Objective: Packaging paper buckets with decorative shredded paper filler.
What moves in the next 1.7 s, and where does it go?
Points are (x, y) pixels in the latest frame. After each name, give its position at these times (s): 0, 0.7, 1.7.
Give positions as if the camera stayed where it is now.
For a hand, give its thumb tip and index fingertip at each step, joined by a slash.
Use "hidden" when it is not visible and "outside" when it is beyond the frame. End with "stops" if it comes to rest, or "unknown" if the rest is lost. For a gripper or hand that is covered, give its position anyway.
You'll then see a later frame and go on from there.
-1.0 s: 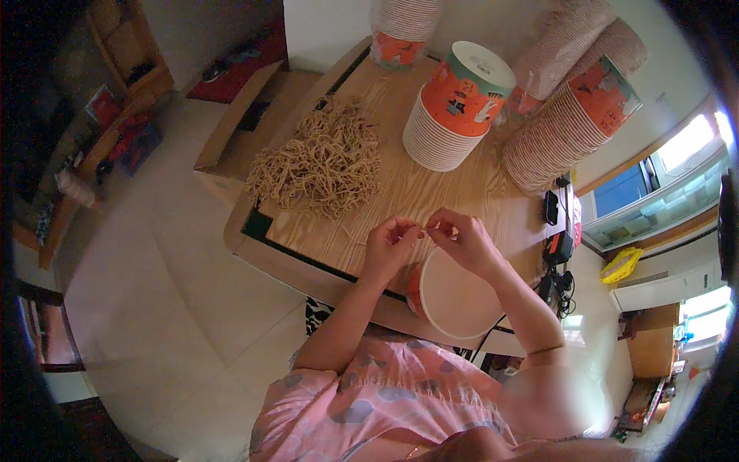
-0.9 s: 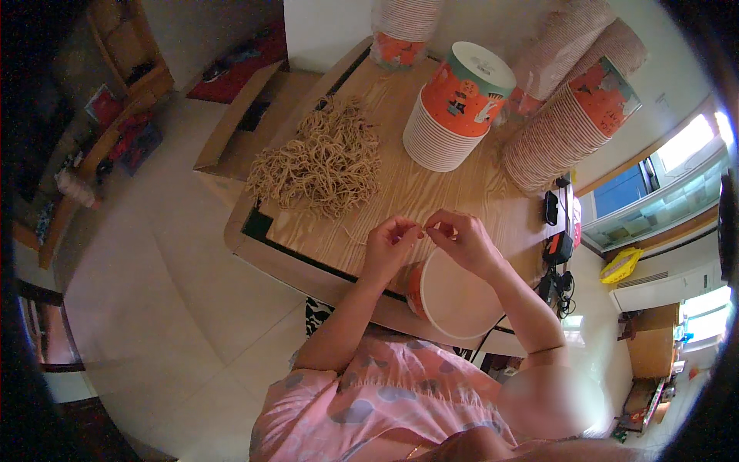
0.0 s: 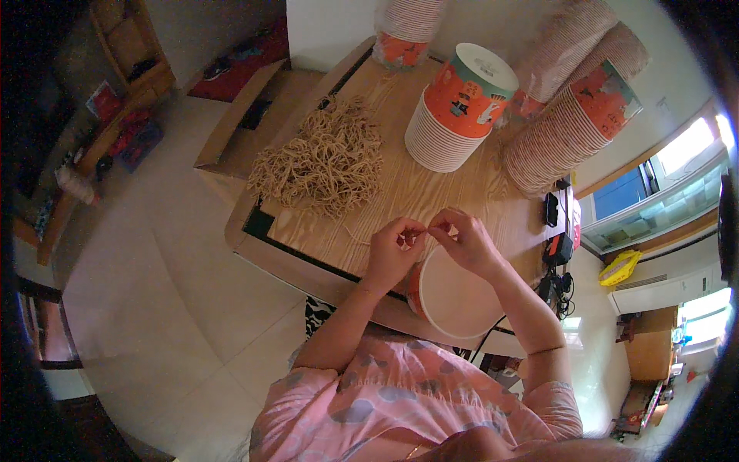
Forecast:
left hand: (422, 237)/(419, 230) (421, 235)/(418, 230) (415, 219)/(413, 215)

